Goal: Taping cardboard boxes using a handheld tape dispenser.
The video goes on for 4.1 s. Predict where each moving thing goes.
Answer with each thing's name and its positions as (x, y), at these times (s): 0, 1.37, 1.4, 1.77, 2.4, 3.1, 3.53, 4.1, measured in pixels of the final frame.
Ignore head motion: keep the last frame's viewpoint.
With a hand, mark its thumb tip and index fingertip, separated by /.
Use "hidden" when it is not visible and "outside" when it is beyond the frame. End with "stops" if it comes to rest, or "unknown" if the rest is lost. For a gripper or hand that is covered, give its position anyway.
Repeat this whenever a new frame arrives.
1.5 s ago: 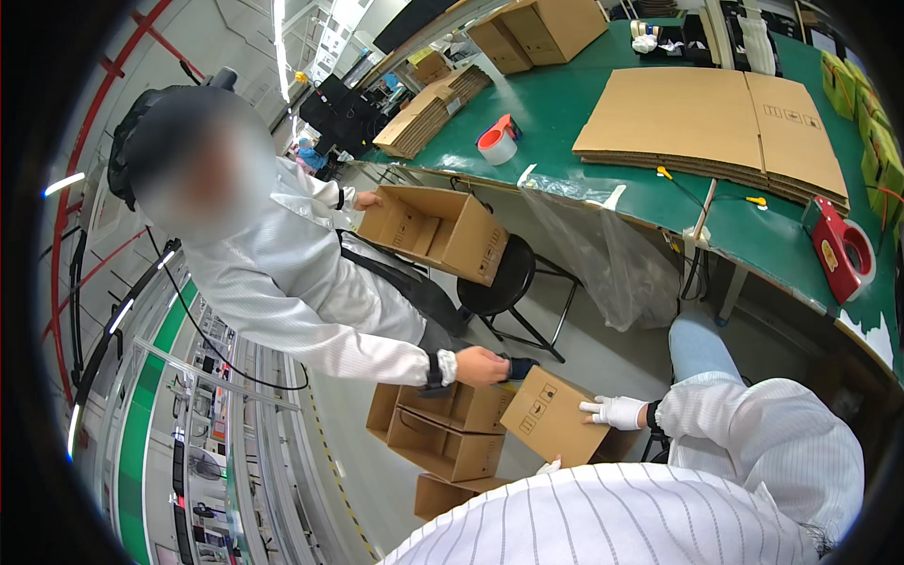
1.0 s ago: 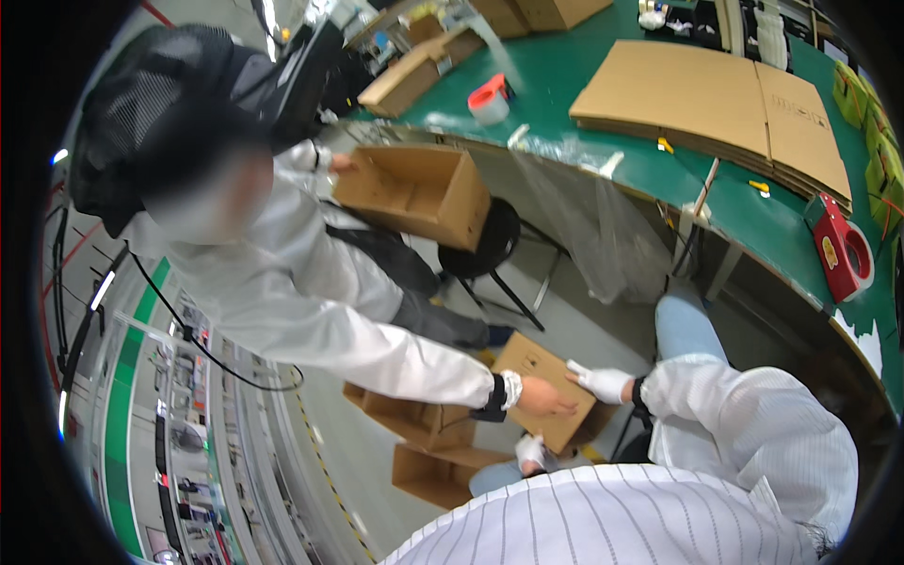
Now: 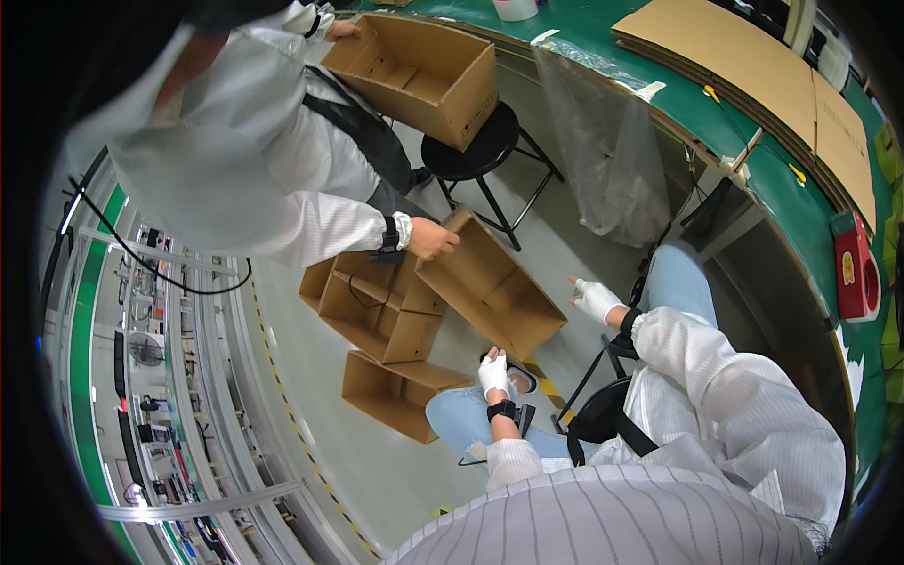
brown cardboard box with taped seam: (490, 285) (514, 304) (514, 304) (517, 308) stops
left hand: (502, 350)/(495, 347) (504, 364)/(505, 370) (503, 364)/(505, 371) (507, 376)/(504, 375) (507, 375)/(507, 377) (506, 370)/(509, 374) (504, 371)/(509, 376) (510, 373)/(510, 382)
right hand: (574, 301)/(570, 276) (561, 339)/(564, 317) (560, 340)/(563, 317) (557, 345)/(567, 330) stops

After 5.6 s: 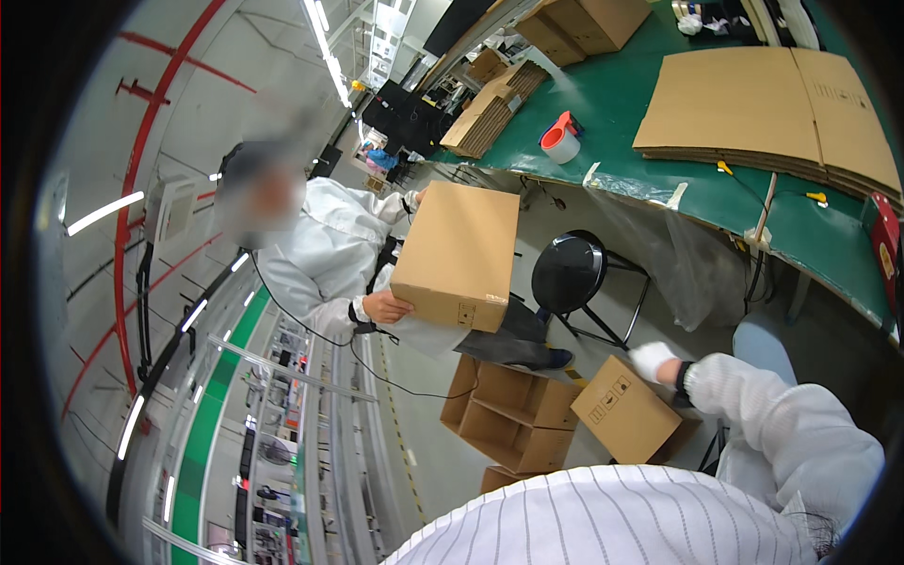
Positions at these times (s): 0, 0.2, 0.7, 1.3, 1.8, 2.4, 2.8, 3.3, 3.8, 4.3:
brown cardboard box with taped seam: (633, 412) (635, 409) (638, 406) (636, 408) (639, 408) (654, 387) (651, 392) (659, 387) (654, 393) (652, 394)
left hand: (641, 473)/(635, 472) (649, 471)/(641, 470) (653, 459)/(643, 462) (651, 444)/(640, 453) (653, 443)/(638, 453) (662, 428)/(650, 429) (662, 427)/(651, 427) unknown
right hand: (638, 362)/(638, 361) (562, 330)/(545, 311) (556, 360)/(559, 356) (678, 421)/(701, 414) (681, 420)/(702, 415) (706, 384)/(719, 378) (707, 382)/(718, 372) stops

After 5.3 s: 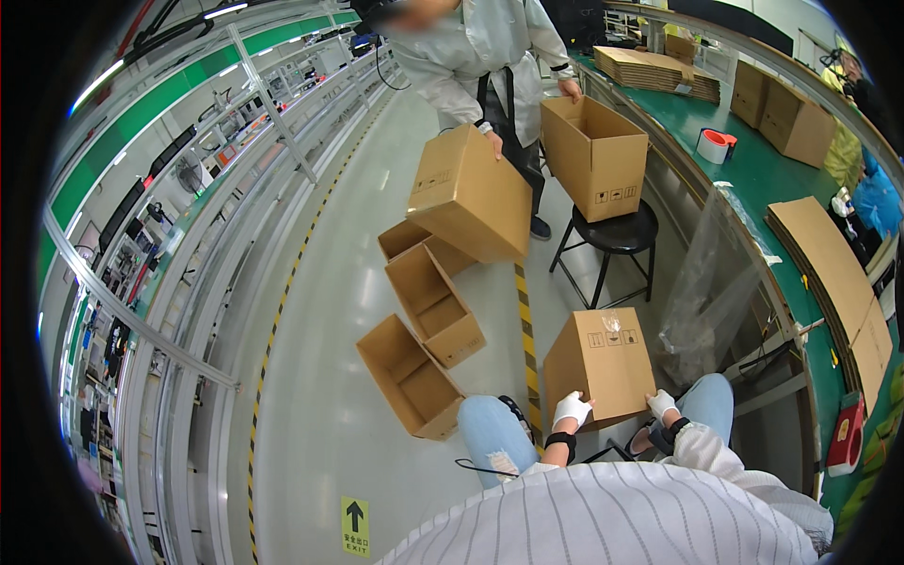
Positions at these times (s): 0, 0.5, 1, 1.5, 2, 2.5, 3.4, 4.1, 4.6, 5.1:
brown cardboard box with taped seam: (597, 367) (598, 368) (602, 369) (600, 371) (584, 372) (574, 380) (574, 384) (563, 384) (581, 378) (591, 379)
left hand: (594, 401)/(579, 394) (593, 401)/(577, 394) (605, 406)/(586, 406) (612, 419)/(583, 411) (589, 425)/(572, 416) (548, 435)/(538, 443) (523, 362)/(519, 377) (550, 433)/(540, 434) (568, 420)/(548, 413) (573, 420)/(556, 415)
right hand: (644, 395)/(652, 396) (644, 395)/(652, 397) (647, 393)/(657, 396) (640, 390)/(655, 393) (622, 399)/(641, 392) (608, 402)/(617, 395) (564, 429)/(564, 426) (608, 399)/(617, 393) (617, 405)/(628, 405) (625, 406)/(635, 408)

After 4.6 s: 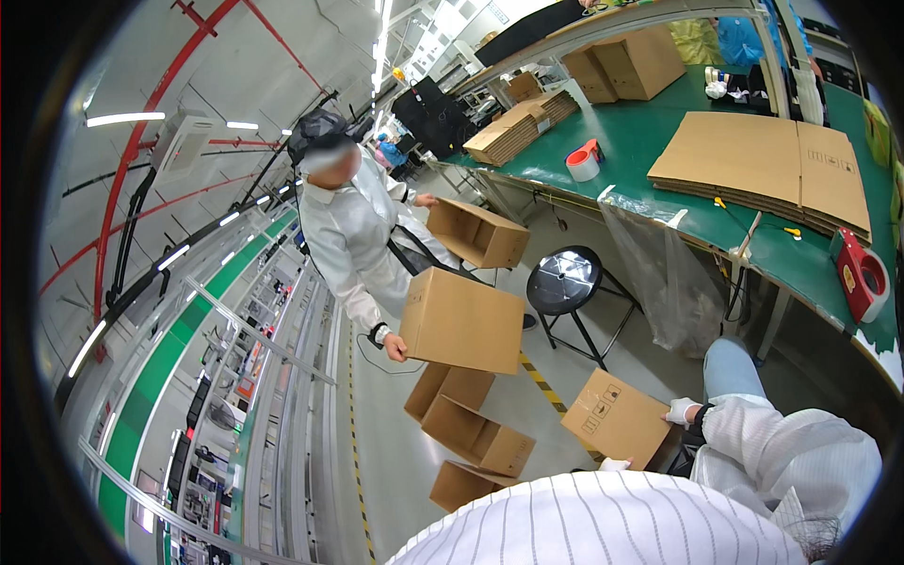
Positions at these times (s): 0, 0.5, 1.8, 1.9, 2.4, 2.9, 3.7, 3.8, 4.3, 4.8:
left hand: (629, 459)/(612, 463) (635, 456)/(621, 460) (634, 458)/(624, 465) (636, 457)/(627, 462) (643, 453)/(636, 459) (633, 458)/(623, 464) stops

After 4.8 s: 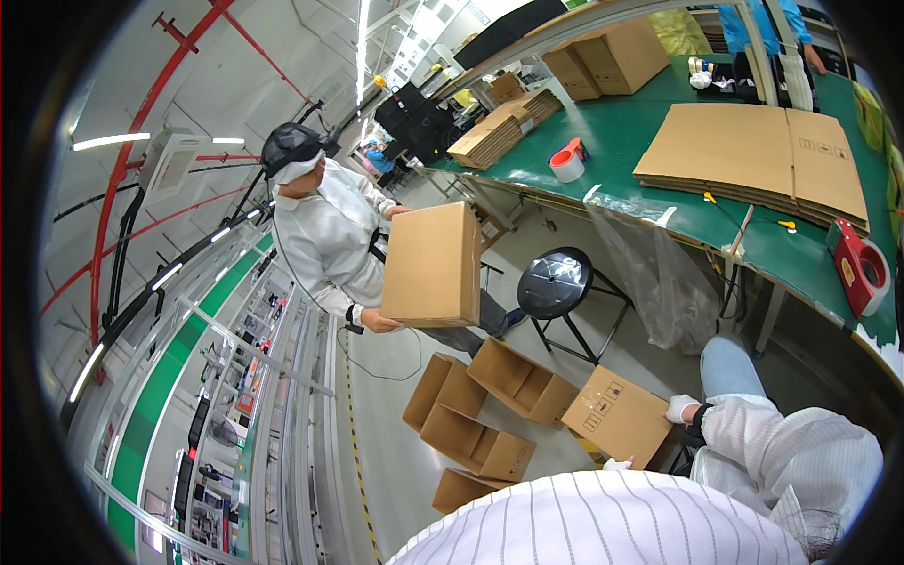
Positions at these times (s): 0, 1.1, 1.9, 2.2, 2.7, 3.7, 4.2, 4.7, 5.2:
brown cardboard box with taped seam: (623, 420) (601, 431) (605, 433) (607, 437) (605, 435) (599, 428) (577, 415) (597, 412) (628, 420)
left hand: (632, 457)/(621, 464) (593, 475)/(563, 482) (650, 469)/(612, 452) (627, 454)/(612, 445) (635, 451)/(624, 438) (531, 451)/(526, 449) (569, 461)/(568, 441) (653, 450)/(655, 434) (596, 437)/(580, 444)
right hand: (661, 416)/(673, 410) (639, 451)/(640, 440) (643, 450)/(642, 438) (644, 447)/(642, 436) (652, 449)/(652, 440) (650, 396)/(664, 374) (658, 387)/(663, 398) (646, 396)/(648, 410) (650, 419)/(651, 397)

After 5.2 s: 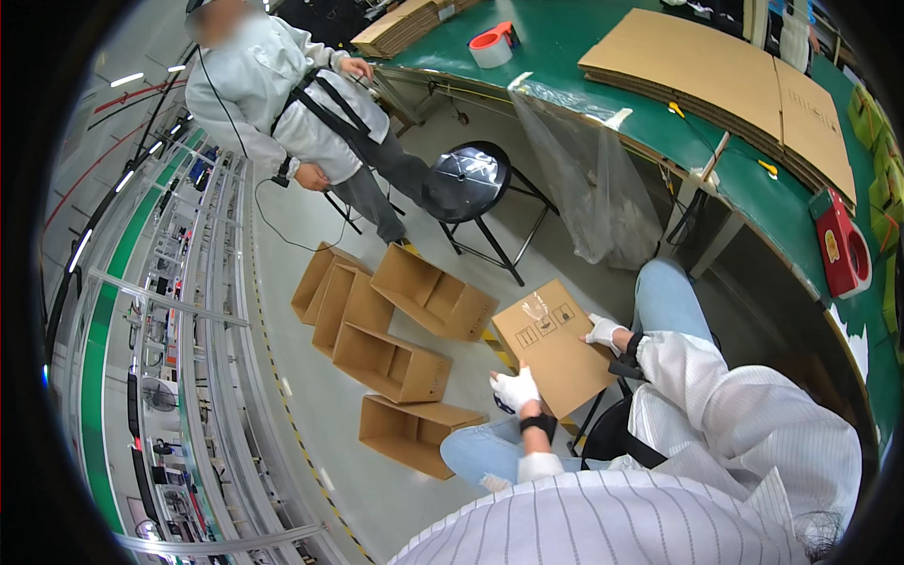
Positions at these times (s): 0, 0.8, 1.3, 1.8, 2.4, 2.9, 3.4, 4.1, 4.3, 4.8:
brown cardboard box with taped seam: (555, 347) (537, 332) (535, 327) (552, 320) (531, 322) stops
red handheld tape dispenser: (840, 243) (840, 243) (840, 243) (840, 243) (837, 238) (703, 327) (592, 368) (575, 365) (557, 366) (549, 372)
left hand: (519, 364)/(502, 371) (559, 390)/(544, 385) (558, 396)/(549, 396) (588, 380)/(575, 380) (530, 331)/(519, 316) (524, 372)/(529, 363) (554, 381)/(562, 385) (560, 383)/(559, 384) (546, 383)/(544, 383) (555, 385)/(559, 393)
right hand: (578, 343)/(577, 318) (598, 360)/(597, 337) (604, 350)/(600, 339) (628, 322)/(624, 307) (824, 269)/(846, 254) (744, 317)/(732, 311) (614, 363)/(617, 347) (611, 377)/(587, 356) (593, 378)/(570, 360) (582, 380)/(561, 359)

